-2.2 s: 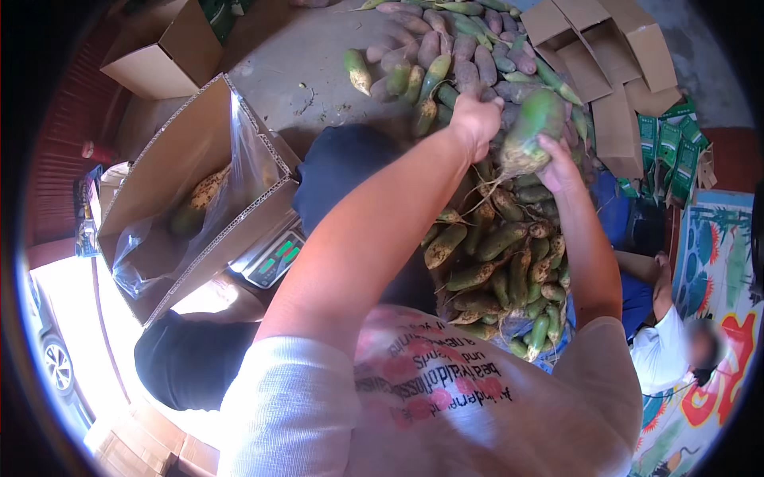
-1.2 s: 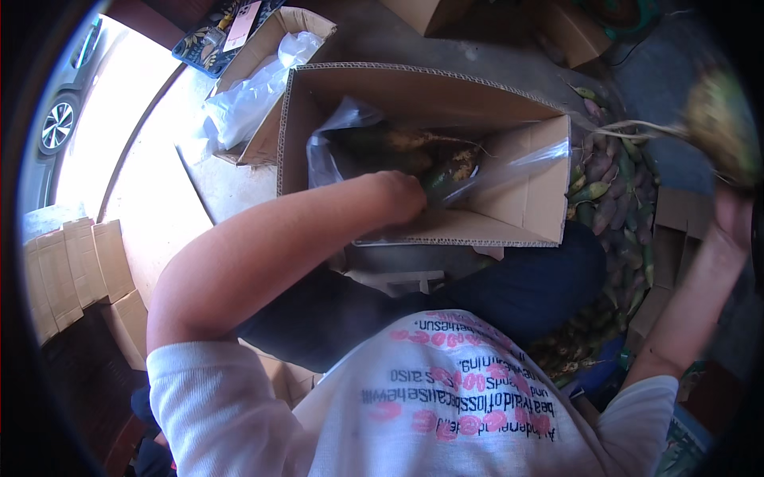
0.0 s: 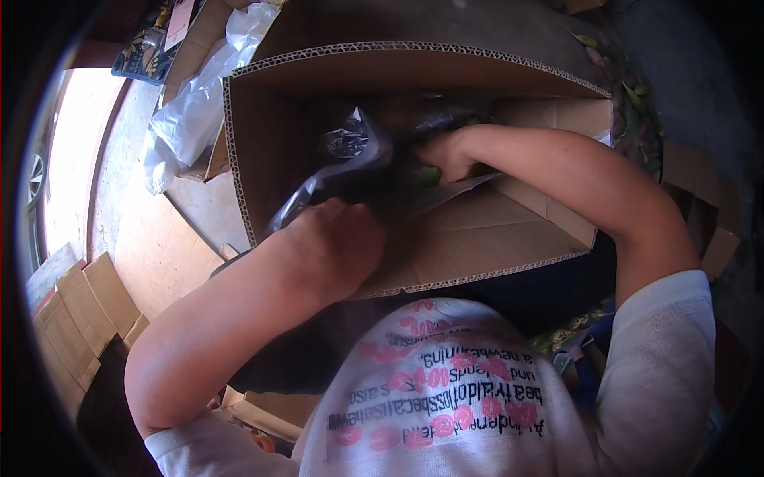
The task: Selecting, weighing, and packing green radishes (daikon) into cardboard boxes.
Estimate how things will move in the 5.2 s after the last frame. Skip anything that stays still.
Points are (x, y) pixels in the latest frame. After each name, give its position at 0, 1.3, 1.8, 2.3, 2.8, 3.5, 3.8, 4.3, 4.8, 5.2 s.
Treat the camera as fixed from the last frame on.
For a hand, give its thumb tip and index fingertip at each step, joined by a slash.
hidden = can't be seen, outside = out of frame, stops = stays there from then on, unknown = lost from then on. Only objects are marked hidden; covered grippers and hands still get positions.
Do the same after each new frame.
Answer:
large green radish with pale tip: (620, 317) (620, 317) (620, 317) (620, 317) (635, 301) (649, 295) (680, 331) (675, 307) (718, 265) (724, 249)
clear plastic liner bag: (370, 173) (468, 184) (497, 203) (571, 252) stops
left hand: (349, 253)/(365, 236) (307, 255)/(307, 234) (351, 206)/(362, 168) (401, 232)/(428, 179) (670, 269)/(661, 240) (668, 229)/(663, 210) (676, 300)/(681, 264) (686, 244)/(674, 230) (735, 194)/(711, 161) (711, 164)/(698, 150)
right hand: (447, 186)/(413, 147) (642, 182)/(633, 128) (567, 300)/(579, 278) (552, 304)/(548, 280) (621, 294)/(617, 261) (639, 271)/(636, 250) (675, 291)/(652, 272) (647, 292)/(643, 251) (684, 250)/(698, 202) (679, 221)/(700, 189)

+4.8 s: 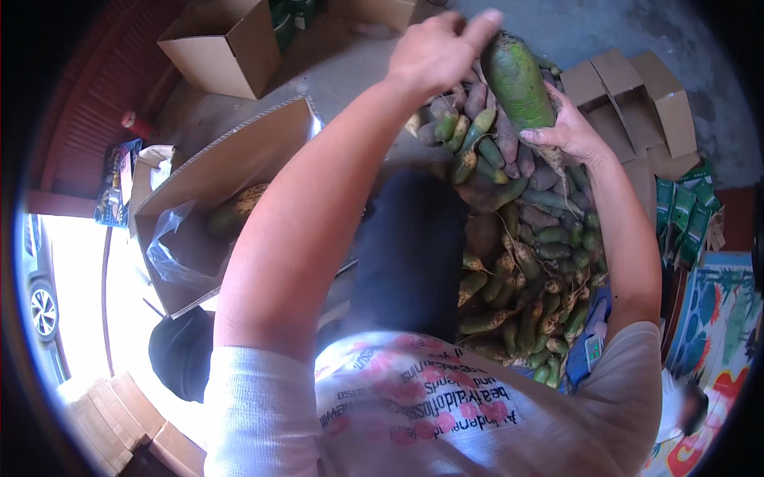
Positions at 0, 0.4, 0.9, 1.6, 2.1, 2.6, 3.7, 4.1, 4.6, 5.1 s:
large green radish with pale tip: (523, 93) (490, 73) (455, 18) (226, 223) (270, 237) hidden hidden hidden hidden hidden
green radish with long thin root: hidden hidden hidden hidden hidden hidden (478, 286) (545, 249) (548, 234) (577, 192)
clear plastic liner bag: (203, 238) (203, 238) (203, 238) (195, 248) (212, 246) (235, 241) (225, 232) stops
left hand: (489, 17)/(463, 30) (451, 31)/(441, 39) (294, 52)/(314, 19) (200, 297)/(202, 291) (202, 300)/(206, 291) (182, 287)/(190, 275) (241, 165)/(257, 140) (481, 149)/(487, 131) (553, 183)/(534, 173) (478, 91)/(467, 85)
right hand: (525, 134)/(521, 79) (499, 115)/(502, 65) (474, 55)/(484, 13) (261, 216)/(250, 189) (252, 228)/(247, 226) (335, 93)/(310, 71) (471, 283)/(483, 292) (556, 256)/(530, 245) (549, 246)/(532, 219) (598, 196)/(559, 178)

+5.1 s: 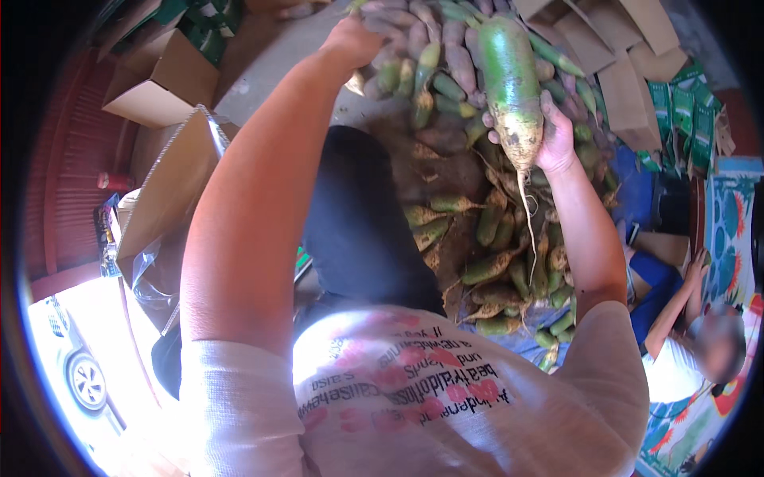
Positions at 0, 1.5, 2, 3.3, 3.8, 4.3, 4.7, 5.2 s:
green radish with long thin root: (511, 89) (142, 191) (236, 203) hidden hidden hidden hidden hidden
clear plastic liner bag: (161, 256) (183, 250) (188, 253) (174, 254) (204, 252) (176, 239) stops
left hand: (378, 24)/(371, 23) (190, 268)/(187, 261) (200, 284)/(203, 278) (152, 274)/(150, 253) (162, 280)/(158, 260) (112, 256)/(112, 238) (107, 222)/(111, 201) (113, 214)/(109, 186)
right hand: (554, 93)/(497, 84) (158, 178)/(126, 171) (233, 185)/(232, 173) (238, 190)/(235, 180) unknown

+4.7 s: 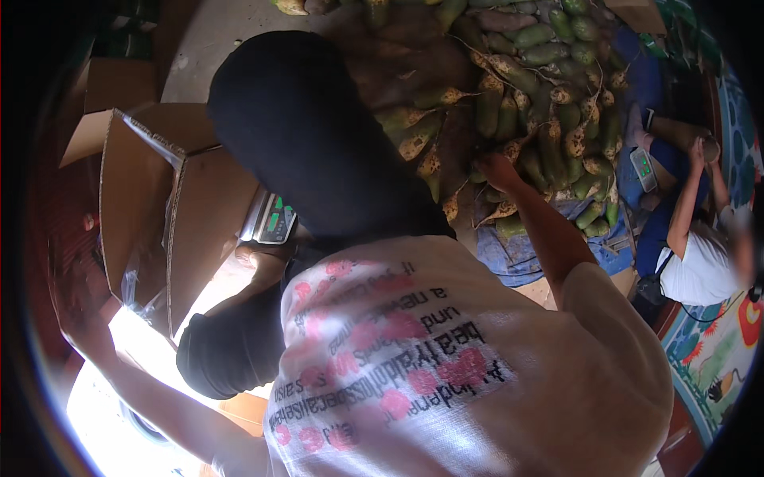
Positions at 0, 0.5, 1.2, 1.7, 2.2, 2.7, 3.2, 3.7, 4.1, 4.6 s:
long green radish with speckled tip: (488, 106) (481, 98) (538, 110) (509, 59) outside outside outside outside hidden (131, 257)
clear plastic liner bag: (146, 244) (146, 244) (146, 244) (146, 244) (146, 244) (146, 244) (146, 244) (146, 244) (146, 244) (160, 262)
right hand: (476, 167)/(481, 150) (464, 113)/(487, 125) (566, 102)/(572, 102) (520, 77)/(488, 62) (450, 4)/outside outside outside unknown

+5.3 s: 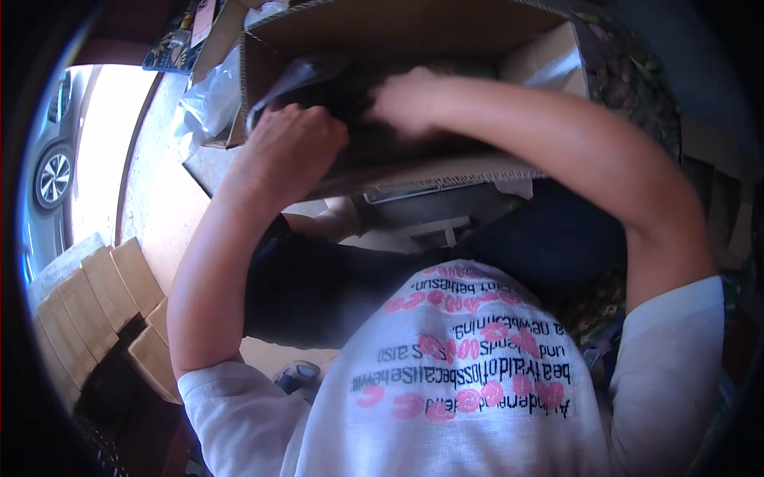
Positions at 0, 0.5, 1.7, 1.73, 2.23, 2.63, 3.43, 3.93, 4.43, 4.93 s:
slender dirty green radish: (564, 300) (564, 300) (564, 300) (564, 300) (566, 271) (548, 272) (536, 270) stops
curved green radish with muddy tip: hidden hidden (570, 315) (570, 315) (570, 315) (570, 315) (569, 309) (611, 305) (657, 236) (681, 226)
clear plastic liner bag: (352, 107) (445, 124) stops
left hand: (313, 143)/(320, 143) (351, 116)/(360, 67) (555, 33)/outside (555, 33)/outside (573, 35)/outside (572, 49)/(584, 4) (531, 40)/outside (667, 257)/(678, 245) (658, 227)/(660, 222) (706, 208)/(698, 194)

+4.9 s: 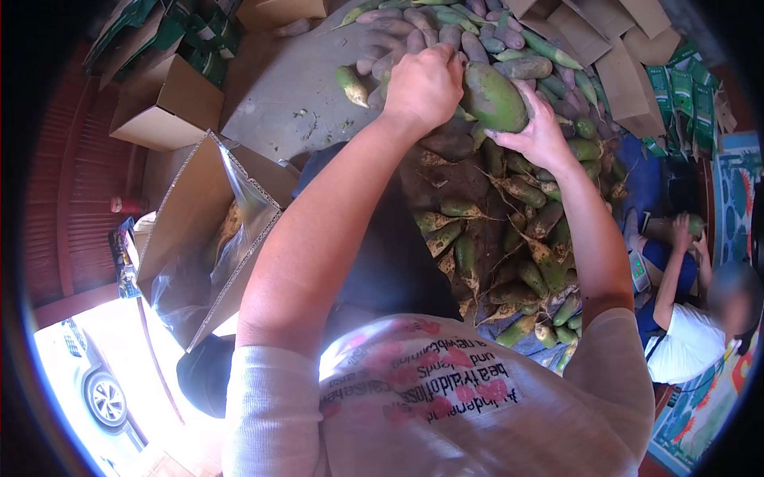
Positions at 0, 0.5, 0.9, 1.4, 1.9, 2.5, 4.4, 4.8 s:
curved green radish with muddy tip: (493, 101) (517, 103) (526, 59) outside (124, 140) hidden (207, 253) (207, 253)
left hand: (465, 55)/(450, 57) (315, 52)/(304, 49) (148, 118)/(150, 128) (94, 253)/(87, 247) (156, 253)/(130, 228) (152, 283)/(134, 251) (109, 275)/(105, 263) (125, 262)/(109, 249)
right hand: (494, 130)/(507, 78) (527, 96)/(507, 86) (539, 32)/(494, 43) outside (113, 164)/(109, 120) (226, 260)/(208, 242) (482, 32)/(485, 21) (199, 215)/(187, 196)

